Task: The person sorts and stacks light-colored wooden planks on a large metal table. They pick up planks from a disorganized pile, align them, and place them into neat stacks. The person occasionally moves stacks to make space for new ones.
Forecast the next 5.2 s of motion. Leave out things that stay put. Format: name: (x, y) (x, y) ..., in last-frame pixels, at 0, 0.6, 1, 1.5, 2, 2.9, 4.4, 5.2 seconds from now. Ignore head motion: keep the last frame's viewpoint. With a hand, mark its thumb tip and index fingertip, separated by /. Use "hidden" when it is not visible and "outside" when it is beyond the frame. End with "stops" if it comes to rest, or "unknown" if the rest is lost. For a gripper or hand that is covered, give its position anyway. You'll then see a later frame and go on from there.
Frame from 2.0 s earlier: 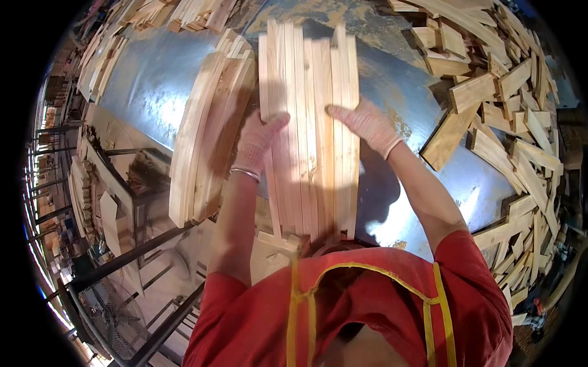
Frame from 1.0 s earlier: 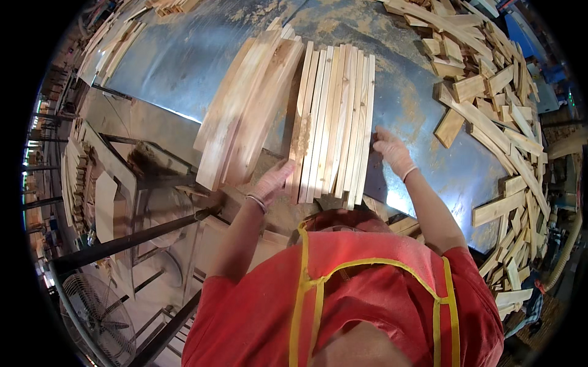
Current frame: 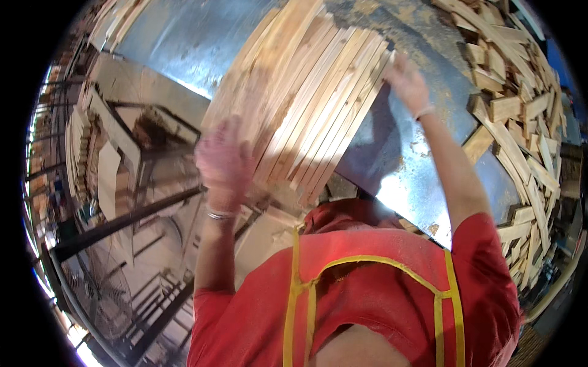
bundle of pale planks: (329, 110) (329, 110) (322, 99) (335, 96) stops
pale wooden plank: (262, 78) (254, 102) hidden hidden hidden hidden hidden hidden
pale wooden plank: hidden hidden (348, 116) (402, 99) (501, 234) hidden hidden hidden
long tan plank: hidden hidden hidden hidden hidden (460, 165) (378, 115) hidden
pale wooden plank: hidden hidden hidden hidden hidden hidden (496, 154) (420, 176)
golden yellow plank: (476, 145) (476, 145) (476, 145) (476, 145) (476, 145) (476, 145) (493, 127) (412, 163)
left hand: (245, 145)/(241, 124) (279, 189)/(290, 180) (294, 115)/(310, 111) (321, 160)/(336, 128) (477, 114)/(489, 89) (426, 194)/(427, 187) (460, 164)/(466, 135) (366, 209)/(371, 188)
right hand: (383, 71)/(392, 57) (393, 80)/(402, 69) (342, 140)/(349, 123) (394, 155)/(398, 125) (481, 262)/(484, 259) (479, 163)/(468, 153) (499, 179)/(503, 155) (444, 150)/(418, 143)

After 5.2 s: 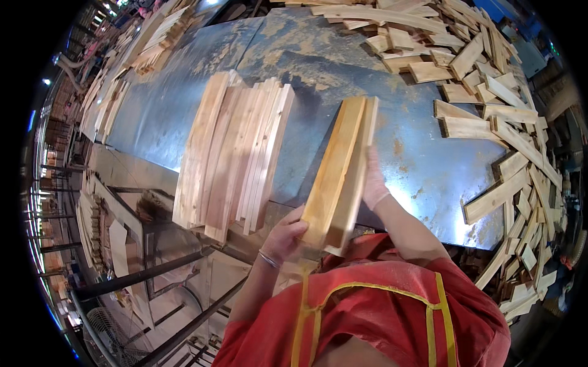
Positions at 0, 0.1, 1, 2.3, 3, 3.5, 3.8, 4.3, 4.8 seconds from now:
pale wooden plank: (354, 179) (336, 167) hidden hidden hidden hidden hidden hidden hidden
golden yellow plank: (333, 170) (318, 169) hidden hidden hidden hidden hidden hidden hidden
pale wooden plank: hidden hidden (463, 127) (305, 149) hidden hidden hidden hidden hidden
narrow pale plank: (493, 260) (493, 260) (493, 260) (493, 260) (491, 244) (378, 157) hidden hidden hidden
tan plank with dark knot: hidden hidden hidden hidden (550, 266) (550, 266) (550, 266) (539, 266) (532, 268)
left hand: (306, 224)/(314, 206) (300, 225)/(293, 206) (382, 198)/(384, 159) (298, 204)/(288, 181) (403, 214)/(419, 188) (380, 181)/(376, 162) (294, 172)/(283, 143) (433, 184)/(436, 166) (457, 179)/(474, 165)
right hand: (369, 145)/(347, 151) (330, 145)/(320, 150) (456, 134)/(451, 111) (306, 184)/(304, 173) (473, 261)/(486, 261) (400, 233)/(411, 205) (501, 243)/(509, 241) (529, 258)/(539, 259) (524, 294)/(530, 302)

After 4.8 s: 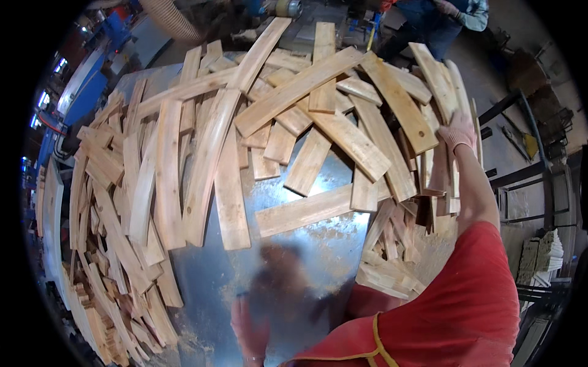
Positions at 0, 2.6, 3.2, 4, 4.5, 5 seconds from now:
wide pale plank: (169, 174) (169, 174) (153, 224) (289, 357) outside outside
bunch of long pale planks: (208, 170) (223, 191) (221, 150) (264, 242) (291, 224) (291, 224)
left hand: (265, 318)/(244, 298) (112, 237)/(113, 239) (135, 236)/(140, 227) outside outside outside
right hand: (438, 126)/(451, 107) (184, 189)/(186, 180) (186, 178)/(195, 177) (299, 345)/(286, 325) outside (334, 352)/(308, 341)

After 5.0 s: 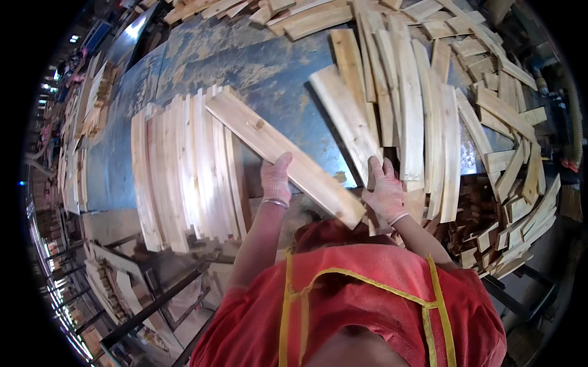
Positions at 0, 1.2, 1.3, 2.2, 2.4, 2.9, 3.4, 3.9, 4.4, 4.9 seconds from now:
long pale plank: (409, 101) (415, 107) (425, 114) (319, 121) (233, 139) (177, 191) stops
wide pale plank: hidden hidden (393, 106) (393, 106) (393, 106) (394, 101) (288, 161) (242, 162) hidden hidden
pale wooden plank: hidden hidden hidden hidden hidden hidden (376, 74) (380, 128) (242, 172) hidden
pale wooden plank: hidden hidden hidden hidden hidden hidden (360, 39) (360, 39) (360, 39) (355, 86)
left hand: (280, 158)/(277, 154) (312, 207)/(307, 180) (321, 206)/(319, 179) (312, 155)/(315, 150) (254, 183)/(248, 168) (184, 198)/(170, 191) (287, 172)/(290, 165) (250, 196)/(236, 177) (296, 216)/(282, 189) (308, 190)/(302, 176)
right hand: (362, 193)/(371, 159) (408, 158)/(422, 139) (424, 161)/(429, 142) (325, 157)/(329, 136) (320, 180)/(308, 153) (383, 135)/(406, 112) (358, 124)/(376, 101) (372, 160)/(390, 132) (367, 57)/(387, 43) (364, 148)/(355, 133)

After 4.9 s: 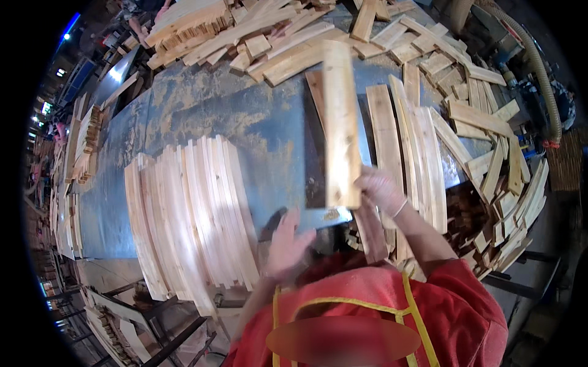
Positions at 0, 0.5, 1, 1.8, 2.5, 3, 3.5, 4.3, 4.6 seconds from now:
pale wooden plank: (341, 127) (246, 196) hidden hidden hidden hidden hidden hidden hidden
tan knotty plank: (317, 101) (340, 139) (337, 121) hidden hidden hidden hidden hidden hidden
rough pale plank: (369, 229) (369, 229) (369, 229) (353, 188) (257, 205) (265, 189) hidden hidden hidden
light tan plank: (386, 142) (386, 142) (386, 142) (386, 142) (384, 160) (377, 169) (234, 186) hidden hidden
long pale plank: hidden hidden hidden (407, 153) (407, 153) (407, 153) (407, 153) (407, 140) (424, 153)
left hand: (307, 230)/(299, 217) (262, 235)/(241, 219) (291, 251)/(275, 229) (323, 249)/(311, 222) (261, 264)/(242, 248) (286, 244)/(279, 225) (272, 243)/(263, 216) (334, 248)/(328, 224) (353, 232)/(344, 208)
right hand: (355, 184)/(345, 171) (351, 193)/(364, 173) (355, 174)/(347, 163) (352, 207)/(353, 180) (378, 185)/(385, 158) (383, 183)/(380, 158) (274, 222)/(264, 226) (400, 162)/(417, 133) (431, 157)/(427, 140)

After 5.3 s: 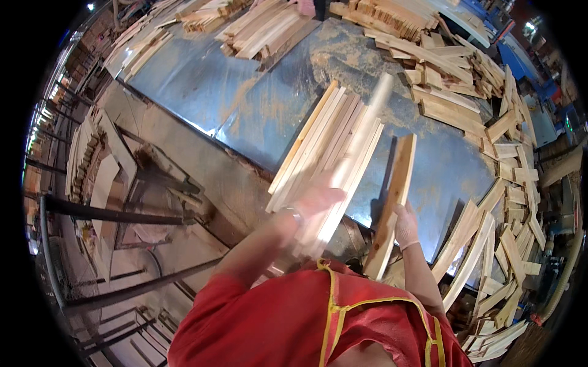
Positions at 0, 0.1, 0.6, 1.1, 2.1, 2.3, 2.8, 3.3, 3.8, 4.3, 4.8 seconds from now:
bundle of pale planks: (323, 161) (323, 161) (325, 163) (330, 159) (333, 154) (343, 139) (340, 99) (324, 143) stops
golden yellow plank: (301, 136) (300, 137) (296, 140) (292, 135) (233, 117) stops
long pale plank: (354, 161) (302, 135) (285, 137) hidden hidden hidden hidden hidden hidden hidden hidden
light tan plank: (393, 204) (382, 191) (362, 179) hidden hidden hidden hidden hidden hidden hidden hidden
pinkish knotty plank: hidden hidden hidden hidden hidden hidden hidden hidden (320, 137) (390, 67) (264, 113)
left hand: (343, 194)/(336, 163) (296, 177)/(291, 144) (278, 167)/(274, 155) (273, 163)/(261, 140) (305, 148)/(301, 149) (311, 135)/(309, 131) (294, 93)/(295, 76) (267, 152)/(272, 141) (300, 169)/(300, 157) (327, 97)/(329, 80) (251, 119)/(253, 113)
right hand: (394, 205)/(397, 195) (379, 191)/(386, 183) (359, 184)/(361, 176) (360, 186)/(363, 178) (347, 166)/(353, 168) (356, 154)/(360, 161) (372, 125)/(381, 105) (363, 179)/(366, 168) (352, 90)/(349, 77) (422, 82)/(392, 81) (325, 148)/(326, 135)

